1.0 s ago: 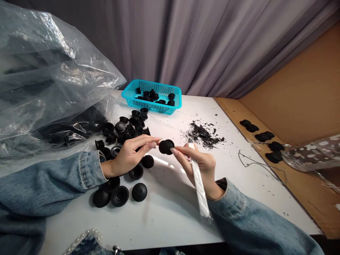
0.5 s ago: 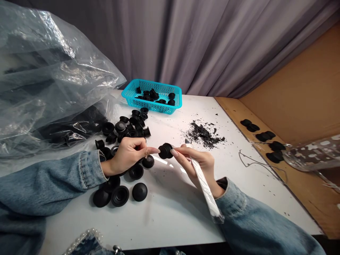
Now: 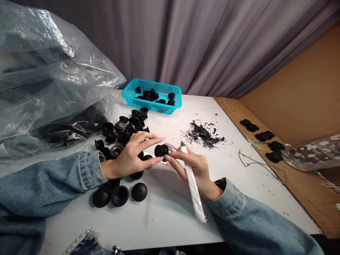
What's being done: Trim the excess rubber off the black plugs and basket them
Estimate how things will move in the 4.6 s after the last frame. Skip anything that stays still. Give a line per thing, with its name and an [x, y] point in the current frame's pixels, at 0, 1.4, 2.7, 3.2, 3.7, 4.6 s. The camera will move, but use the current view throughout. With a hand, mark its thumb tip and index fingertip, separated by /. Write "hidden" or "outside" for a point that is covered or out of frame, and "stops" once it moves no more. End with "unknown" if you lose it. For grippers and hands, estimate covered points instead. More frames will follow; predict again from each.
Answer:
white-wrapped trimming knife: [192, 183] [199, 165] [148, 125] [172, 128] [198, 158] [214, 133]
black ribbed rubber plug: hidden hidden [137, 116] [148, 120] [140, 137] [151, 137]
left hand: [161, 157]/[165, 140] [157, 159]/[159, 151] unknown
right hand: [168, 156]/[167, 160] [166, 154]/[165, 158] [136, 120]/[134, 115] [148, 121]/[149, 119] [146, 144]/[146, 133] [158, 132]/[152, 128]

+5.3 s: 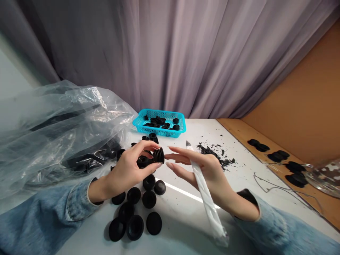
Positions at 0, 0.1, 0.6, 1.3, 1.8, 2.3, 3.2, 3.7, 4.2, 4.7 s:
white-wrapped trimming knife: [205, 191] [207, 187] [209, 193] [219, 161] [215, 180] [208, 165] [222, 158] [213, 166] [207, 178] [214, 154]
black ribbed rubber plug: [159, 156] [160, 158] [163, 159] [167, 163] [164, 167] [162, 169] [162, 173] stops
left hand: [160, 163]/[160, 148] [158, 164]/[163, 151] [162, 168]/[164, 154] [165, 167]/[168, 157] [162, 171]/[165, 164] [158, 168]/[163, 167] [161, 171]/[160, 173] [160, 173]/[160, 176] [160, 174]/[160, 178] [161, 172]/[161, 173]
right hand: [169, 165]/[165, 149] [169, 163]/[166, 147] [171, 165]/[169, 146] [173, 156]/[166, 149] [167, 163]/[165, 152] [169, 164]/[163, 158] [176, 162]/[182, 168] [170, 170]/[173, 177] [167, 172]/[164, 178] [173, 159]/[175, 163]

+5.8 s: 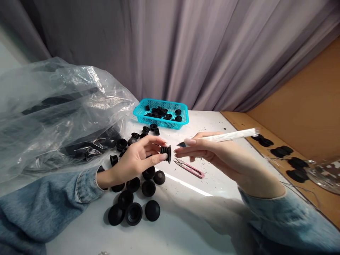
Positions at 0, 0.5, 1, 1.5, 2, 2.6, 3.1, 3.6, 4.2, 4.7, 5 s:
white-wrapped trimming knife: [220, 137] [244, 133] [303, 128] [206, 146] [200, 178] [214, 195] [206, 202] [205, 204] [209, 208] [205, 208] [204, 210]
pink thread snips: [190, 168] [190, 168] [190, 168] [190, 168] [186, 165] [192, 166] [182, 177] stops
black ribbed rubber plug: [166, 153] [165, 150] [163, 111] hidden hidden hidden hidden hidden hidden hidden hidden
black ribbed rubber plug: [156, 146] [156, 146] [156, 146] [160, 142] [164, 161] [163, 170] [163, 174] stops
left hand: [166, 156]/[167, 145] [163, 154]/[165, 141] [162, 114]/[166, 108] [162, 146]/[166, 140] [165, 152]/[177, 158] [169, 174]/[179, 166] [168, 177]/[182, 172] stops
right hand: [184, 142]/[188, 149] [195, 130]/[214, 145] [224, 116]/[230, 128] [178, 148]/[178, 153] [185, 165]/[189, 166] [185, 170]/[185, 165] [180, 183]/[174, 170] [181, 181]/[174, 170] [182, 178]/[177, 172] stops

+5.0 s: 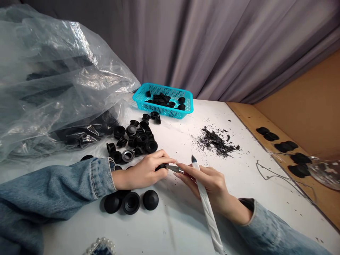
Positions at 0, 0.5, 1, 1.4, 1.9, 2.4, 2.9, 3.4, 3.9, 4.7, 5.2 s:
white-wrapped trimming knife: [206, 203] [201, 174] [196, 168] [200, 186] [191, 194] [220, 199] [225, 187] [225, 184] [225, 192] [223, 186] [226, 192]
pink thread snips: [182, 171] [189, 154] [186, 155] [189, 157] stops
black ribbed rubber plug: [162, 168] [161, 167] [162, 167] [165, 166] [171, 169] [186, 167] [185, 169] [183, 168] [181, 170] [183, 168] [182, 171]
left hand: [167, 168]/[180, 164] [168, 172]/[183, 160] [167, 167]/[181, 157] [167, 149]/[178, 148] [173, 155]/[176, 155] [172, 167]/[174, 156] [169, 168]/[171, 161] [170, 169]/[171, 158] [170, 169]/[171, 163] [175, 174]/[170, 162] [180, 181]/[169, 173]
right hand: [182, 172]/[177, 165] [183, 156]/[184, 153] [181, 156]/[182, 151] [179, 166]/[177, 159] [172, 168]/[169, 168] [182, 164]/[181, 172] [181, 162]/[180, 179] [180, 163]/[180, 179] [178, 166]/[178, 183] [180, 164]/[181, 179] [178, 169]/[183, 184]

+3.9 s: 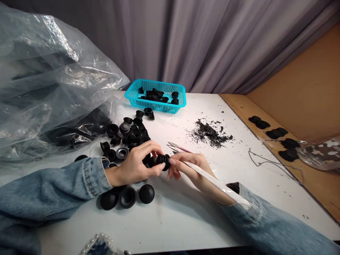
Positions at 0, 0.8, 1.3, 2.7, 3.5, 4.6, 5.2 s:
white-wrapped trimming knife: [214, 181] [212, 175] [214, 180] [216, 165] [223, 188] [203, 184] [190, 187]
black ribbed rubber plug: [163, 161] [165, 159] [164, 163] [163, 170] [164, 171] [162, 168] [165, 161]
left hand: [162, 164]/[163, 158] [168, 168]/[162, 157] [172, 174]/[162, 168] [170, 173]/[159, 177] [171, 175]/[163, 177] [171, 180]/[161, 172] [166, 163]/[166, 155]
right hand: [169, 160]/[170, 176] [171, 158]/[173, 173] [169, 163]/[175, 177] [175, 168]/[191, 174] [175, 169]/[173, 176] [165, 167]/[174, 178] [169, 172]/[168, 171]

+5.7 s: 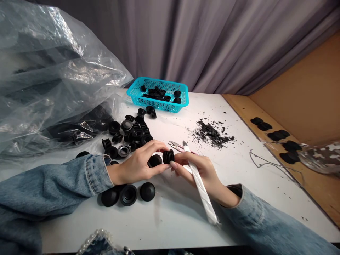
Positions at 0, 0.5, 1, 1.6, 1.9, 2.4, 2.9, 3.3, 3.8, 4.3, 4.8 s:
white-wrapped trimming knife: [200, 183] [212, 181] [218, 165] [217, 161] [216, 162] [210, 181] [214, 164] [216, 153] [223, 164] [222, 162] [223, 170]
black ribbed rubber plug: [168, 157] [167, 161] [164, 162] [165, 163] [164, 164] [163, 163] [164, 164] [165, 163] [169, 156] [169, 160] [168, 160]
left hand: [168, 166]/[170, 152] [167, 166]/[169, 157] [163, 161]/[165, 163] [163, 163]/[167, 164] [163, 164]/[167, 164] [163, 162]/[166, 164] [164, 164]/[166, 165] [164, 164]/[168, 159] [170, 162]/[172, 150] [167, 158]/[170, 155] [167, 159]/[170, 156]
right hand: [172, 163]/[174, 166] [174, 156]/[176, 168] [183, 143]/[172, 156] [180, 160]/[186, 168] [177, 163]/[184, 171] [176, 164]/[170, 167] [180, 154]/[177, 157] [181, 152]/[185, 159] [184, 158]/[188, 168] [182, 157]/[184, 164] [179, 161]/[181, 168]

